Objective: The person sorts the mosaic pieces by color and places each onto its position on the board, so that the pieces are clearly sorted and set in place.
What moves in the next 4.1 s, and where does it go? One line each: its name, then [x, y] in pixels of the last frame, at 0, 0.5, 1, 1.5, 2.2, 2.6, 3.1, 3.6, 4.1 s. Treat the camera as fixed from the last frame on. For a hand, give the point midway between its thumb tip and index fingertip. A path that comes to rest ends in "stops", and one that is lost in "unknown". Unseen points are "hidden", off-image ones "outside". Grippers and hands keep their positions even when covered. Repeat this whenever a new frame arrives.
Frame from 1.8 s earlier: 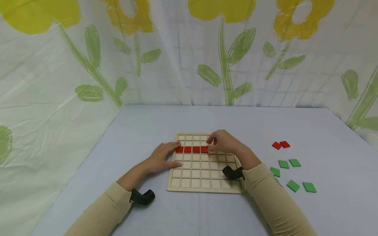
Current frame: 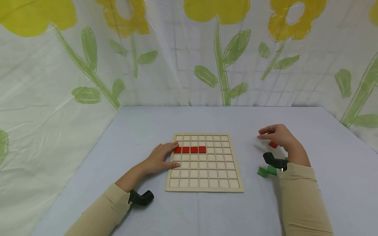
red square tile: [273, 144] [273, 144] [274, 143] [272, 144] [271, 145] [270, 144] [261, 141] [247, 154] [247, 154]
right hand: [255, 135] [268, 139] [271, 145] [271, 145] [270, 146] [268, 146] [259, 142] [249, 145] [246, 156]

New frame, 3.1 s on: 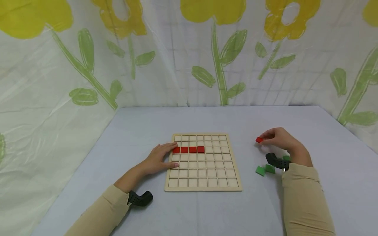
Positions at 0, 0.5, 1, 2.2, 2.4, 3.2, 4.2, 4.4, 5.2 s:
red square tile: [259, 140] [245, 153] [245, 154] [233, 143] [226, 143] [210, 144] [209, 149] stops
right hand: [257, 141] [247, 144] [245, 155] [232, 145] [226, 145] [210, 146] [207, 150] [210, 146] [247, 135]

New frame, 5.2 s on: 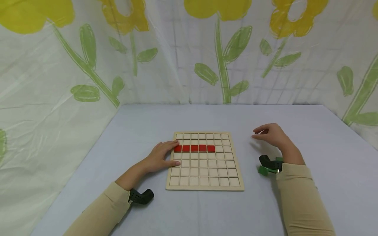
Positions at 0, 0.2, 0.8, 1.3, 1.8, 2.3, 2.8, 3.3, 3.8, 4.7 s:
right hand: [250, 134] [256, 133] [273, 135] [280, 139] stops

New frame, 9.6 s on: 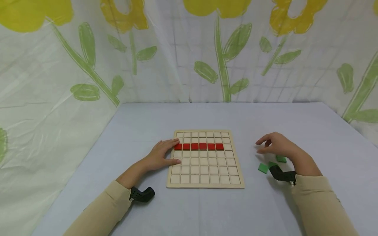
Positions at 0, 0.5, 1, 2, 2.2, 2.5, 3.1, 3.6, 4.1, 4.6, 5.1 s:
green square tile: [281, 159] [281, 159] [281, 158] [280, 158] [280, 156] [280, 163] [278, 162] [275, 155] [275, 154] [263, 150] [252, 147]
right hand: [254, 149] [269, 154] [279, 158] [279, 161] [279, 158] [278, 156] [278, 165] [274, 159] [274, 156] [262, 152] [250, 149]

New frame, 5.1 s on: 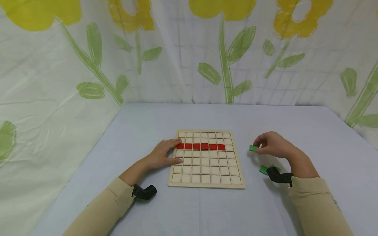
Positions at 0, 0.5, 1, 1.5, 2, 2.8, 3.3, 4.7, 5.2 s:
green square tile: [253, 149] [236, 146] [212, 145] [191, 146] [179, 149] [178, 152] stops
right hand: [252, 150] [235, 148] [211, 147] [189, 148] [176, 150] [176, 153] [176, 153] [215, 150] [232, 153]

